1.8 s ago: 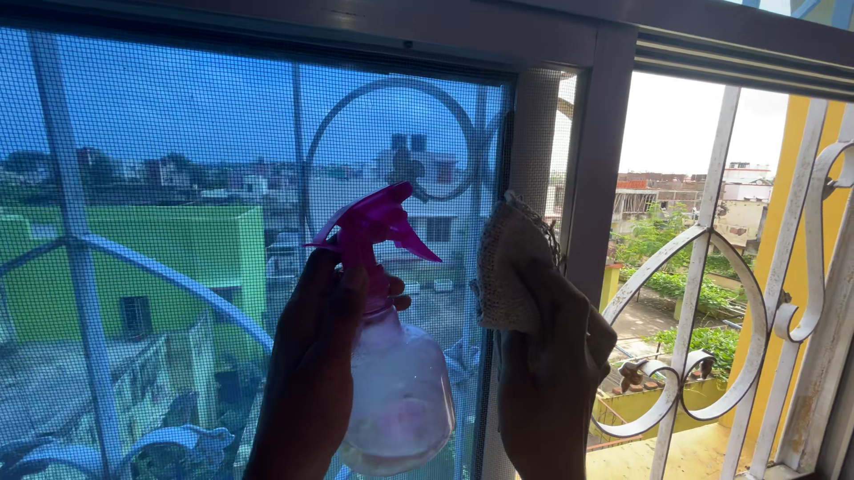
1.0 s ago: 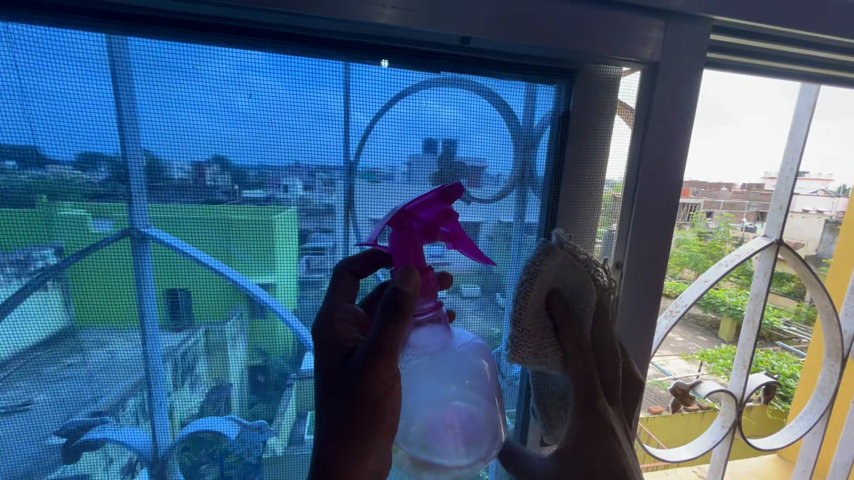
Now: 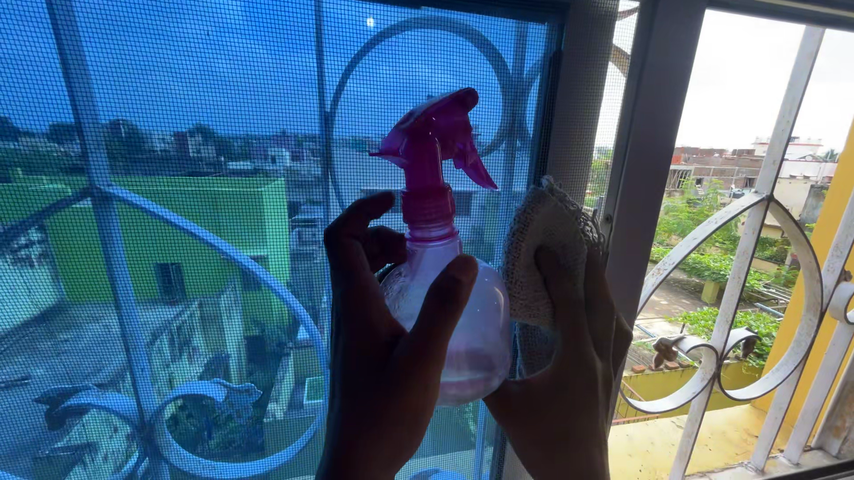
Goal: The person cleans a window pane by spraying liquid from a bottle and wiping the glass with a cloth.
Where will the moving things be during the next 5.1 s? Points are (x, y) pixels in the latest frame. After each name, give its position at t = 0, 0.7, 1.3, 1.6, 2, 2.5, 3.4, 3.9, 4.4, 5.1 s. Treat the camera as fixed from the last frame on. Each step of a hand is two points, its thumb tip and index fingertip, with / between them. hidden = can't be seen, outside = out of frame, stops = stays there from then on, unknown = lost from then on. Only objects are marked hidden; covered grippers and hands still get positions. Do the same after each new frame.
clear spray bottle with pink trigger: (439, 260) (450, 228) (464, 241) (449, 260) (434, 310) (457, 316) (485, 262) (463, 199) (452, 229) (436, 276)
beige cleaning cloth: (548, 256) (560, 230) (571, 234) (559, 255) (544, 247) (574, 292) (606, 266) (544, 198) (531, 229) (539, 276)
left hand: (466, 274)/(389, 202) (537, 311)/(411, 201) (533, 344)/(419, 213) (520, 366)/(419, 243) (500, 405)/(408, 284) (526, 426)/(435, 291) (547, 366)/(462, 240) (514, 268)/(442, 184) (501, 298)/(431, 214) (482, 351)/(417, 252)
right hand: (464, 344)/(555, 250) (476, 318)/(559, 226) (521, 334)/(566, 233) (561, 322)/(562, 256) (531, 303)/(547, 247) (556, 351)/(576, 295) (584, 337)/(605, 273) (544, 263)/(542, 200) (533, 292)/(529, 229) (545, 326)/(545, 281)

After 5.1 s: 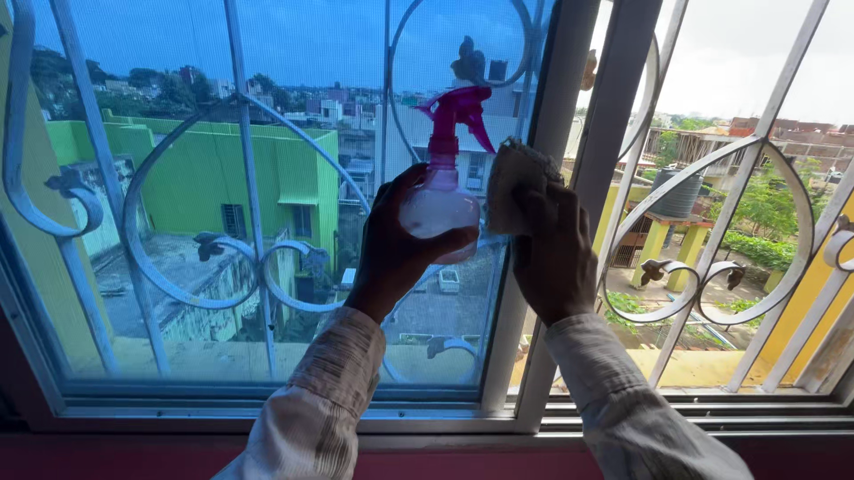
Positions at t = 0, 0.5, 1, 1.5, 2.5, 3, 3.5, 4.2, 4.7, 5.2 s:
clear spray bottle with pink trigger: (440, 184) (433, 189) (404, 207) (404, 206) (405, 211) (406, 210) (407, 210) (405, 199) stops
beige cleaning cloth: (520, 188) (536, 164) (517, 204) (507, 191) (501, 196) (507, 183) (519, 171) (522, 158) (515, 201) (519, 138)
left hand: (473, 239)/(427, 167) (469, 245)/(416, 173) (443, 263)/(387, 191) (444, 264)/(389, 190) (440, 270)/(393, 204) (443, 269)/(394, 203) (444, 273)/(396, 206) (450, 261)/(395, 194) (448, 262)/(398, 199) (447, 264)/(401, 203)
right hand: (524, 229)/(524, 190) (543, 211)/(537, 157) (524, 242)/(516, 193) (522, 227)/(512, 177) (513, 223)/(504, 186) (525, 214)/(511, 176) (529, 213)/(521, 175) (533, 190)/(523, 153) (529, 233)/(523, 197) (534, 175)/(526, 132)

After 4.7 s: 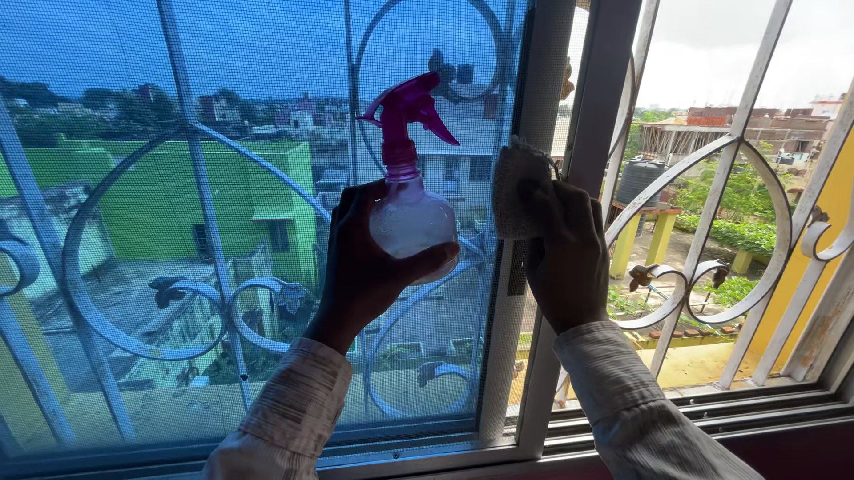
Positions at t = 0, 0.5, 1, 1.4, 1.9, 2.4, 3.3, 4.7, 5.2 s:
clear spray bottle with pink trigger: (407, 189) (406, 188) (407, 189) (410, 196) (409, 200) (411, 205) (414, 205) stops
beige cleaning cloth: (522, 191) (525, 125) (520, 177) (524, 196) (521, 201) (520, 216) (524, 202) (517, 228) (514, 242)
left hand: (453, 254)/(402, 190) (452, 256)/(405, 194) (454, 258)/(404, 191) (453, 266)/(408, 200) (451, 270)/(409, 200) (453, 275)/(409, 205) (455, 275)/(409, 206) (458, 280)/(411, 213) (459, 280)/(411, 214)
right hand: (536, 224)/(529, 186) (541, 163)/(532, 118) (538, 209)/(529, 178) (541, 228)/(534, 199) (529, 226)/(530, 200) (530, 249)/(528, 217) (536, 232)/(531, 204) (536, 254)/(527, 229) (533, 272)/(525, 240)

